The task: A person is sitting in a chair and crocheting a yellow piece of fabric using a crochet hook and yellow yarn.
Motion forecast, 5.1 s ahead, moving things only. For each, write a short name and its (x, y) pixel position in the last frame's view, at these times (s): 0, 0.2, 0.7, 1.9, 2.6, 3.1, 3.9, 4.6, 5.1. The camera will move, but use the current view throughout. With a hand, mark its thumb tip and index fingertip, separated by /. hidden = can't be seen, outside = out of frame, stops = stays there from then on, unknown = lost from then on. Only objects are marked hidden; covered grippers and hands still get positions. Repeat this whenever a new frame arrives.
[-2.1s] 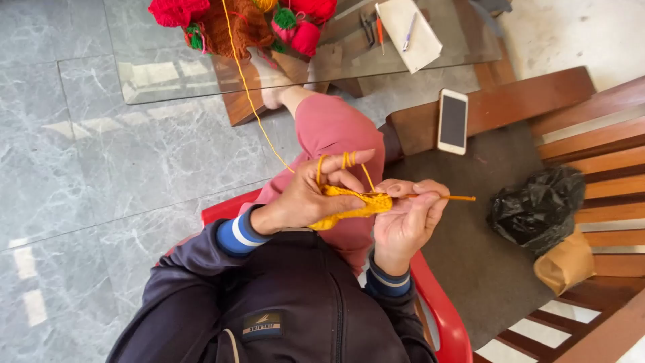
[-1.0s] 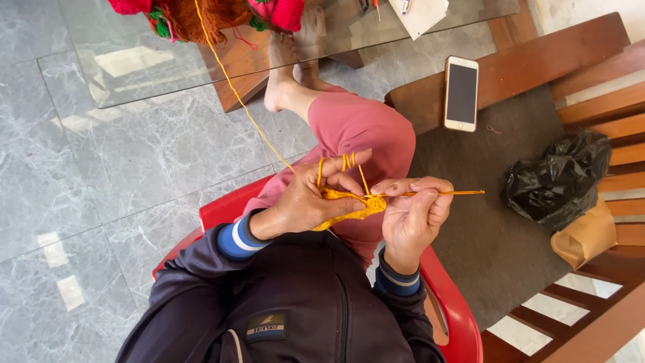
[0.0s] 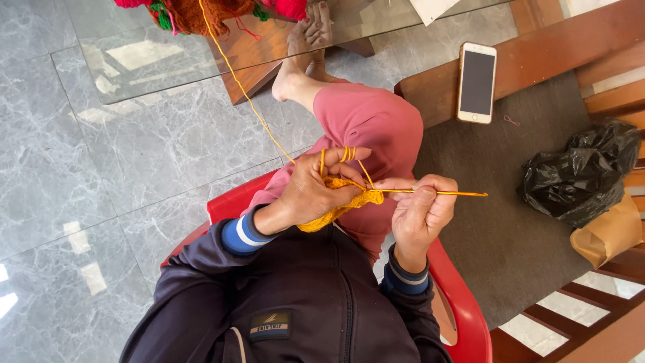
gold crochet hook: (425, 192) (423, 192) (423, 194) (406, 200) (415, 210) (426, 203) (423, 196) (435, 208) (422, 205)
yellow crocheted piece: (345, 204) (343, 205) (334, 207) (342, 201) (336, 189) (340, 191) (365, 199) (370, 213) (368, 205)
left hand: (364, 193)/(371, 150) (364, 191)/(369, 149) (361, 189)/(364, 152) (372, 176)/(365, 141) (365, 172)/(359, 153) (371, 182)/(356, 162) (384, 199)/(385, 155) (379, 188)/(346, 90) (343, 196)/(388, 131)
right hand: (433, 192)/(421, 190) (432, 191)/(422, 189) (428, 193)/(417, 189) (407, 200)/(401, 190) (418, 213)/(410, 204) (433, 202)/(422, 199) (429, 199)/(414, 191) (451, 215)/(432, 208) (442, 208)/(423, 204)

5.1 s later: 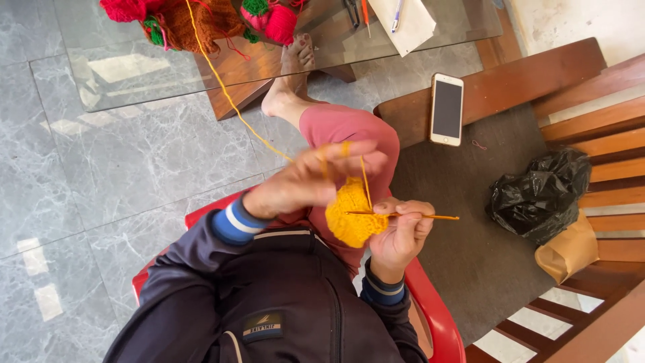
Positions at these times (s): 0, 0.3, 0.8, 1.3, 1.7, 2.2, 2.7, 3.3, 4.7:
gold crochet hook: (403, 215) (409, 223) (382, 205) (380, 203) (408, 222) (420, 231) (422, 221) (421, 210) (389, 204)
yellow crocheted piece: (353, 215) (350, 236) (358, 208) (357, 205) (339, 220) (338, 221) (338, 221) (358, 217) (345, 236)
left hand: (333, 198)/(373, 141) (380, 218)/(379, 137) (384, 218)/(374, 143) (378, 212)/(366, 142) (371, 214)/(373, 143) (369, 211)/(384, 156) (367, 210)/(384, 161) (345, 178)/(341, 175) (393, 224)/(372, 135)
right hand: (421, 217)/(403, 214) (424, 232)/(410, 222) (374, 219)/(382, 208) (371, 218)/(378, 205) (416, 232)/(403, 220) (431, 238)/(419, 229) (436, 228)/(421, 220) (438, 208)/(420, 211) (384, 222)/(392, 210)

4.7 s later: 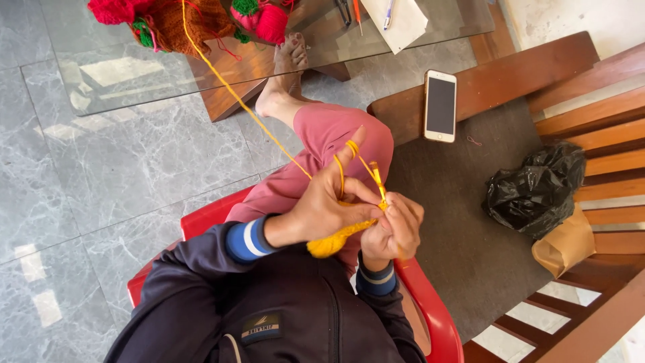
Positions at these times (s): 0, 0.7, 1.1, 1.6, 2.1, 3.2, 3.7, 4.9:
gold crochet hook: (385, 205) (421, 229) (414, 234) (415, 238) (421, 233) (413, 207) (413, 208) (414, 215)
yellow crocheted piece: (341, 237) (334, 227) (337, 230) (332, 231) (321, 234) (370, 207) (353, 215) (356, 198)
left hand: (388, 224)/(367, 135) (373, 214)/(367, 126) (377, 216)/(364, 128) (368, 209)/(369, 143) (354, 220)/(382, 168) (370, 215)/(381, 163) (369, 214)/(381, 169) (354, 200)/(372, 177)
right hand: (380, 223)/(388, 210) (434, 239)/(420, 228) (426, 243)/(416, 232) (424, 246)/(416, 237) (442, 242)/(425, 234) (431, 213)/(417, 210) (433, 214)/(418, 205) (419, 214)/(406, 210)

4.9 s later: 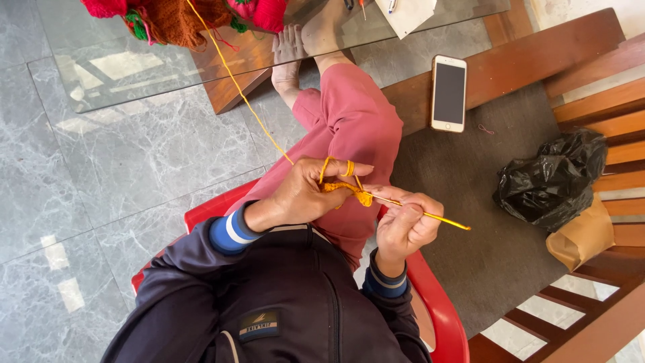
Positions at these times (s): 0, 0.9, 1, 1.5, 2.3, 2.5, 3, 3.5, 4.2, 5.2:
gold crochet hook: (415, 210) (404, 189) (406, 189) (412, 201) (410, 192) (409, 184) (407, 202) (398, 211) (406, 211) (420, 203)
yellow crocheted piece: (355, 193) (359, 190) (357, 193) (352, 187) (344, 181) (345, 179) (346, 180) (350, 182) (328, 200) (361, 213)
left hand: (352, 194)/(371, 170) (360, 193)/(369, 155) (359, 191)/(368, 155) (354, 186)/(367, 162) (359, 173)/(363, 153) (355, 171)/(359, 153) (363, 173)/(362, 145) (371, 180)/(368, 145) (356, 177)/(348, 163) (343, 157)/(326, 163)
right hand: (421, 209)/(407, 204) (422, 192)/(408, 190) (427, 192)/(410, 189) (420, 201)/(407, 197) (411, 187)/(404, 185) (419, 178)/(410, 179) (408, 190)/(399, 192) (394, 199)/(386, 193) (414, 203)/(404, 205) (438, 200)/(420, 202)

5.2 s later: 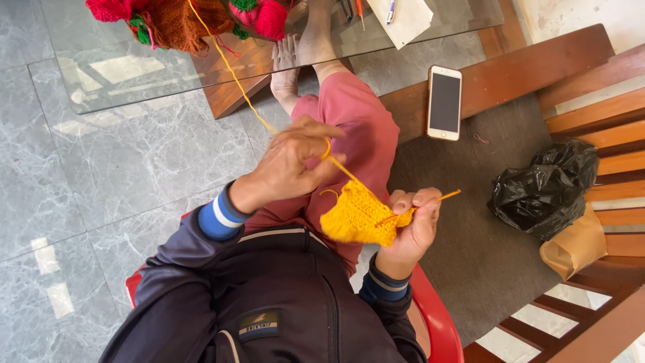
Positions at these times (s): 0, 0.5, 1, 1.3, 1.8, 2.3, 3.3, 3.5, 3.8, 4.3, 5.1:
gold crochet hook: (417, 208) (425, 183) (405, 161) (448, 175) (448, 193) (457, 154) (506, 195) (499, 180) (476, 169) (454, 166) (442, 186)
yellow crocheted piece: (359, 217) (363, 194) (355, 182) (352, 184) (350, 191) (379, 178) (427, 225) (420, 220) (390, 192) (386, 193) (367, 197)
left hand: (342, 161)/(325, 167) (396, 184)/(379, 86) (389, 165)/(346, 68) (379, 172)/(345, 75) (375, 169)/(371, 85) (394, 169)/(389, 87) (360, 160)/(345, 168) (339, 200)/(403, 115) (433, 187)/(394, 40) (376, 131)/(335, 35) (417, 187)/(366, 62)
right hand: (434, 205)/(417, 207) (439, 190)/(420, 175) (397, 169)/(393, 151) (456, 182)/(429, 165) (453, 199)/(438, 183) (468, 157)/(447, 148) (523, 193)/(516, 197) (505, 183)/(493, 183) (489, 166)/(469, 159) (474, 163)/(454, 163) (457, 199)/(443, 175)

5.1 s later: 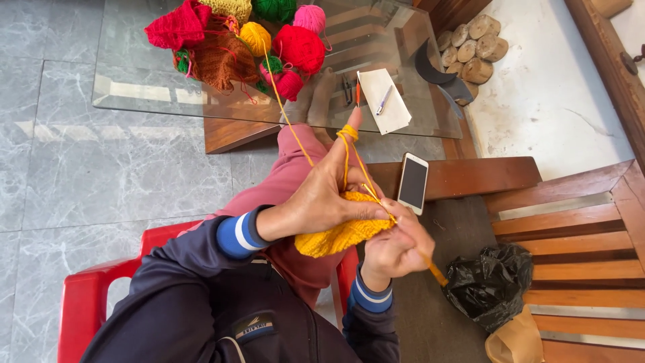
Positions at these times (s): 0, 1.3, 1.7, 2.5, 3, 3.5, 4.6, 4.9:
gold crochet hook: (405, 234) (422, 228) (396, 212) (414, 217) (422, 236) (420, 250) (433, 230) (423, 219)
yellow crocheted piece: (343, 229) (338, 221) (347, 235) (340, 225) (336, 225) (328, 227) (329, 232) (333, 230)
left hand: (387, 222)/(362, 123) (377, 201)/(355, 114) (384, 208)/(368, 133) (375, 208)/(356, 121) (372, 208)/(360, 122) (364, 212)/(373, 134) (366, 210)/(389, 156) (367, 207)/(386, 153)
right hand: (416, 246)/(407, 226) (425, 229)/(408, 212) (386, 216)/(395, 203) (425, 226)/(407, 210) (429, 242)/(417, 226) (428, 259)/(416, 242) (451, 240)/(431, 226) (439, 225)/(420, 215)

